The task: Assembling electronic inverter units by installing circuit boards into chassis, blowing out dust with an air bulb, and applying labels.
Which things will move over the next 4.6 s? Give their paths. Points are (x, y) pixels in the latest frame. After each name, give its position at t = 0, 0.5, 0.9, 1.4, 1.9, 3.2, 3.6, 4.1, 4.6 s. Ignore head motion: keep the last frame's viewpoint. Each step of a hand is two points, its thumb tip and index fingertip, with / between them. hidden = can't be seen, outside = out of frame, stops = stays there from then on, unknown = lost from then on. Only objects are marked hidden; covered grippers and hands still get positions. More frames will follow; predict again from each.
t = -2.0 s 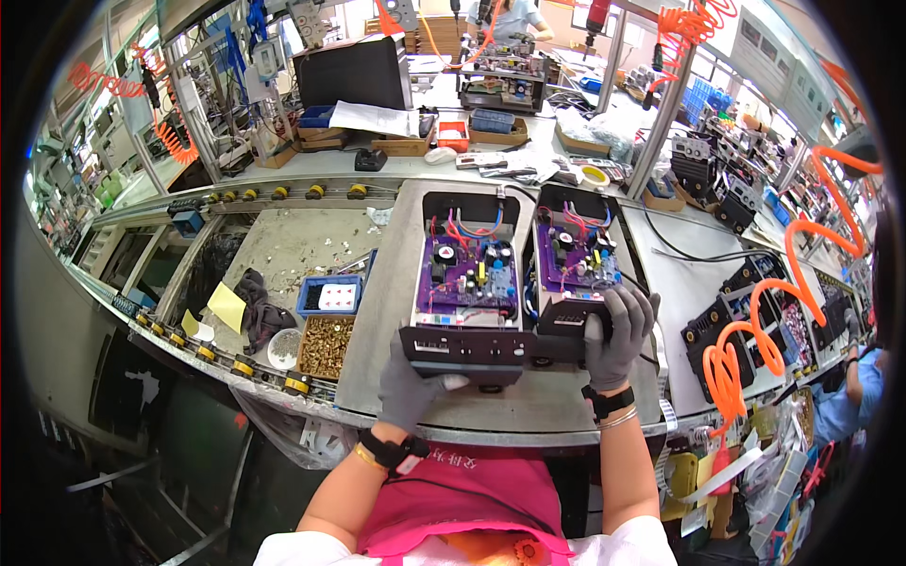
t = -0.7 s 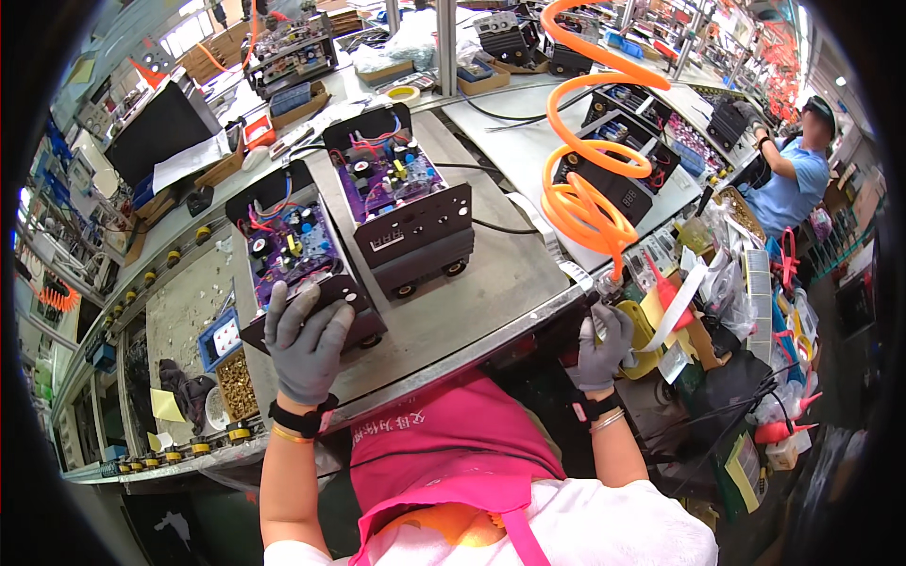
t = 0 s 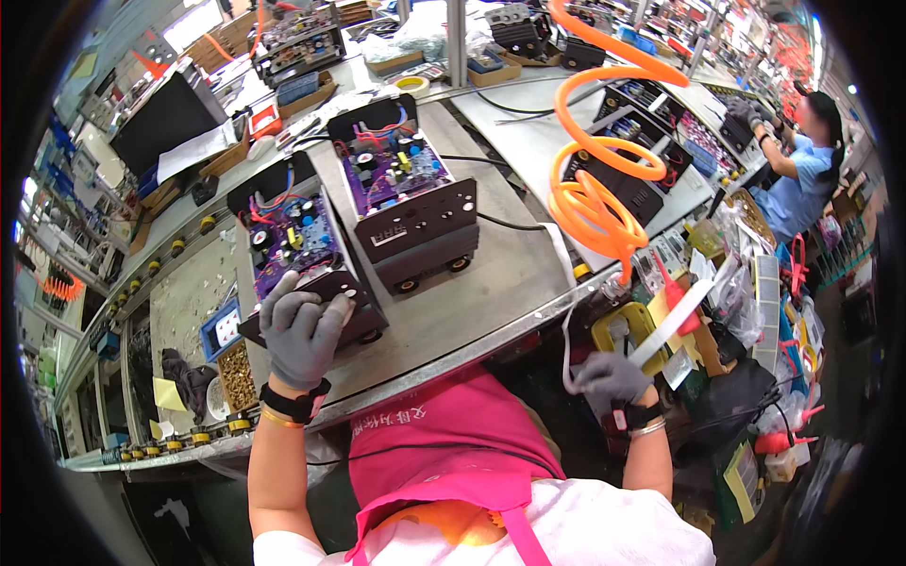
white ZX7-315 panel label: hidden hidden hidden (668, 264) (602, 337) (375, 362) (364, 356) (359, 363) (409, 349)
left hand: (346, 305)/(345, 301) (343, 318)/(355, 307) (305, 329)/(314, 321) (305, 331)/(313, 323) (418, 431)/(435, 395) (343, 400)/(366, 383) (392, 398)/(400, 384) (390, 404)/(397, 394) (281, 427)/(286, 409)
right hand: (590, 391)/(581, 384) (518, 380)/(509, 357) (735, 253)/(731, 239) (685, 270)/(700, 264) (604, 405)/(615, 395) (385, 422)/(361, 390) (411, 410)/(383, 382) (413, 407)/(387, 379) (472, 318)/(460, 312)

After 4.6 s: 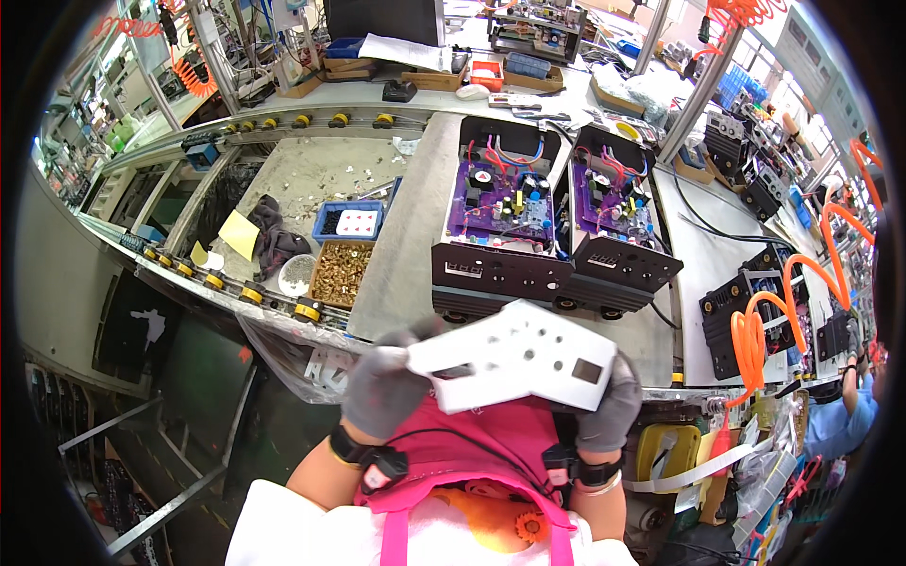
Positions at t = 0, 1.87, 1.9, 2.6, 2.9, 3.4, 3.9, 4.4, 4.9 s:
white ZX7-315 panel label: (563, 359) (499, 282) (499, 282) (498, 283) (502, 284) (500, 281) (496, 274) stops
white label backing paper: (460, 361) (413, 332) (414, 332) (418, 333) (419, 329) (419, 327) (407, 310) (440, 414) (504, 418)
left hand: (400, 355)/(420, 343) (445, 272)/(441, 277) (445, 272)/(441, 277) (447, 268)/(442, 277) (447, 263)/(436, 273) (445, 259)/(428, 272) (444, 268)/(402, 257) (466, 382)/(458, 361) (503, 388)/(501, 375)
right hand: (607, 364)/(599, 353) (563, 295)/(558, 293) (562, 296)/(558, 293) (563, 293)/(560, 291) (563, 291)/(560, 289) (555, 288)/(553, 289) (559, 291)/(574, 309) (721, 432)/(726, 435) (744, 429)/(752, 429)

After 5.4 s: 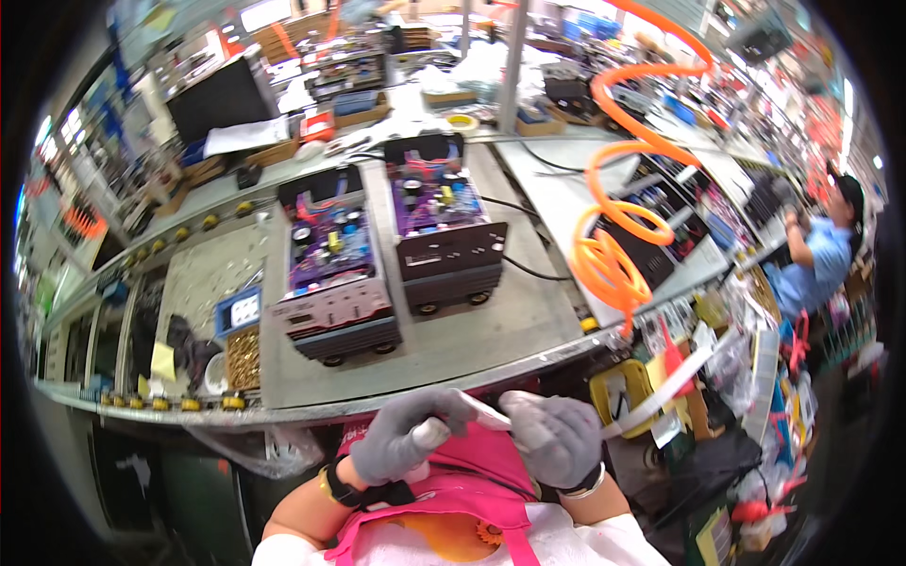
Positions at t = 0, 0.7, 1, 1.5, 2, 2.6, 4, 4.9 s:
white ZX7-315 panel label: (484, 410) (414, 359) (423, 360) (427, 362) (470, 344) (414, 352) (458, 263) (462, 261)
white label backing paper: (418, 467) (405, 463) (404, 463) (392, 461) (314, 456) (332, 424) (428, 356) (433, 357)
white label backing paper: hidden hidden hidden hidden (333, 378) (360, 397) (440, 316) (445, 310)
left hand: (436, 424)/(459, 410) (422, 393)/(434, 398) (423, 392)/(438, 394) (424, 403)/(433, 399) (269, 407)/(279, 393) (455, 427)/(437, 403) (409, 279)/(411, 287) (407, 273)/(412, 285)
right hand: (514, 427)/(513, 416) (436, 420)/(428, 379) (440, 419)/(432, 373) (442, 416)/(435, 377) (531, 336)/(513, 332) (462, 406)/(454, 381) (503, 254)/(500, 262) (501, 251)/(502, 261)

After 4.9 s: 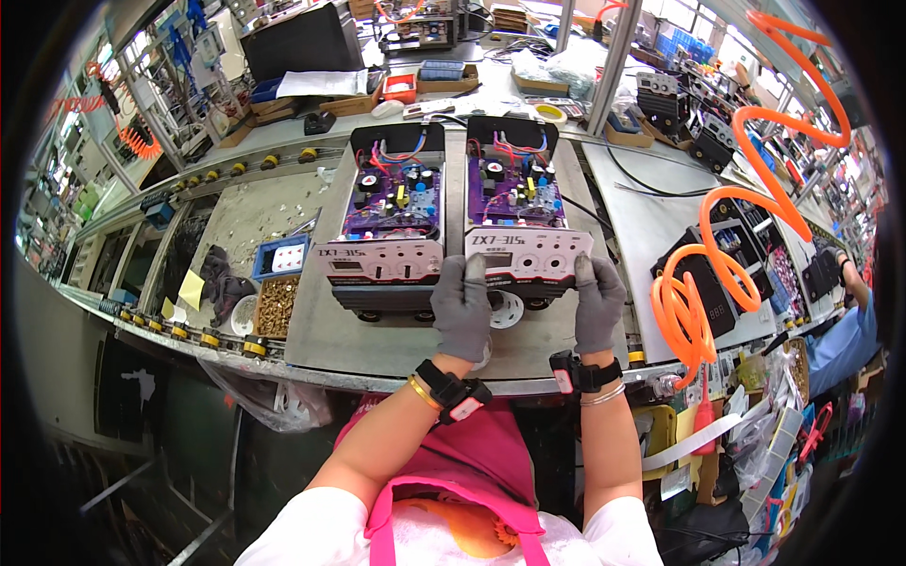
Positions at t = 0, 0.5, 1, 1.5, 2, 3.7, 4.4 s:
white ZX7-315 panel label: (528, 258) (529, 258) (524, 254) (524, 246) (511, 245) stops
white label backing paper: (504, 308) (505, 306) (502, 303) (504, 293) (483, 330) hidden hidden
left hand: (475, 260)/(477, 273) (477, 259)/(478, 266) (471, 255)/(473, 266) (472, 246)/(476, 258) (462, 281)/(452, 269) (421, 329)/(434, 334) (280, 349)/(297, 351)
right hand: (576, 261)/(573, 271) (580, 259)/(575, 269) (575, 257)/(570, 264) (575, 262)/(589, 263) (546, 236)/(552, 217) (773, 435)/(773, 432) (754, 453)/(762, 442)

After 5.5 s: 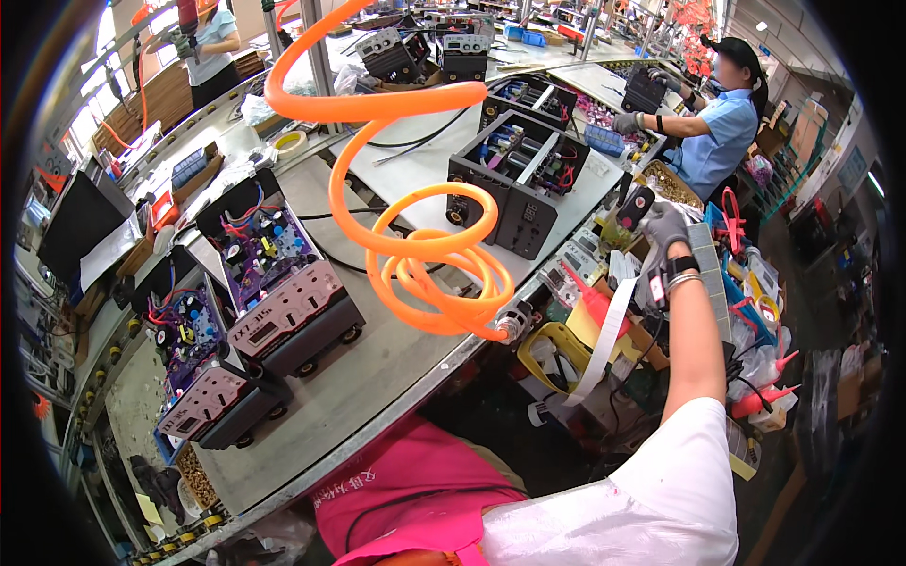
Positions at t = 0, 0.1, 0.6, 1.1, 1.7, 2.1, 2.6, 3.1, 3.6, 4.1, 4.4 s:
clear plastic parts bag: (664, 281) (664, 281) (658, 282) (663, 277) (650, 271) (654, 271) (654, 275) (650, 269) (671, 286) stops
left hand: (209, 553)/(220, 547) (210, 554)/(219, 549) (218, 520)/(220, 516) (231, 526)/(235, 523) (250, 521)/(257, 516) (268, 519)/(273, 514) (276, 516)/(281, 507) (285, 518)/(290, 506) (324, 465)/(348, 450) (415, 444)/(402, 415) (388, 421)/(387, 392)
right hand: (643, 221)/(651, 211) (667, 212)/(667, 206) (663, 300)/(657, 286) (668, 304)/(670, 292) (651, 291)/(655, 271) (642, 306)/(647, 273) (665, 280)/(661, 269) (656, 277)/(665, 270) (568, 302)/(555, 279) (352, 449)/(344, 433) (365, 424)/(366, 407)

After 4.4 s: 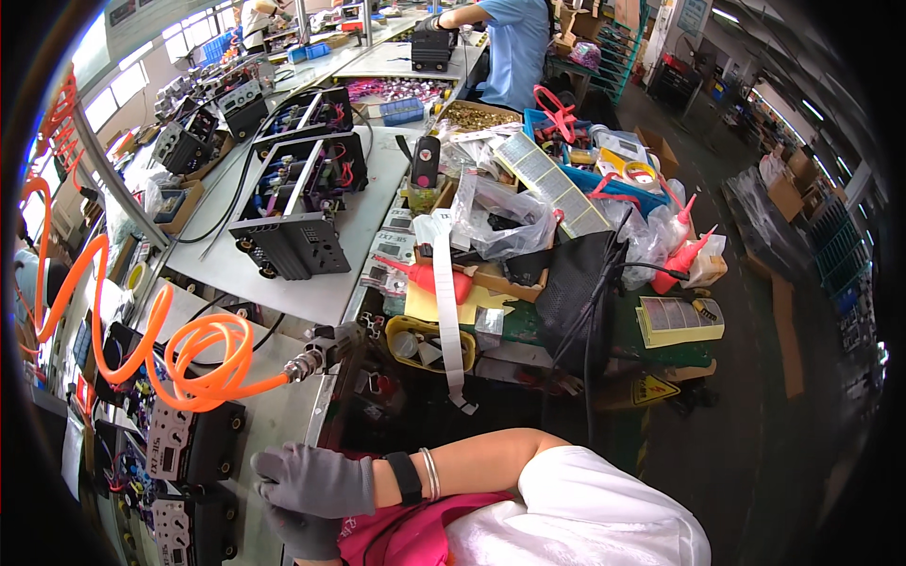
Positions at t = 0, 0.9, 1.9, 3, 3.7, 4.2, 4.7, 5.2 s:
left hand: (291, 485)/(286, 460) (243, 505)/(252, 494) (260, 475)/(260, 465) (259, 476)/(261, 467) (259, 486)/(261, 478) (258, 452)/(275, 441) (255, 465)/(271, 455) (252, 466)/(274, 473)
right hand: (274, 497)/(268, 482) outside (199, 411)/(180, 404) (202, 409)/(182, 409) (193, 417)/(159, 401) (188, 416)/(173, 399) (213, 428)/(187, 403) (269, 481)/(240, 455)

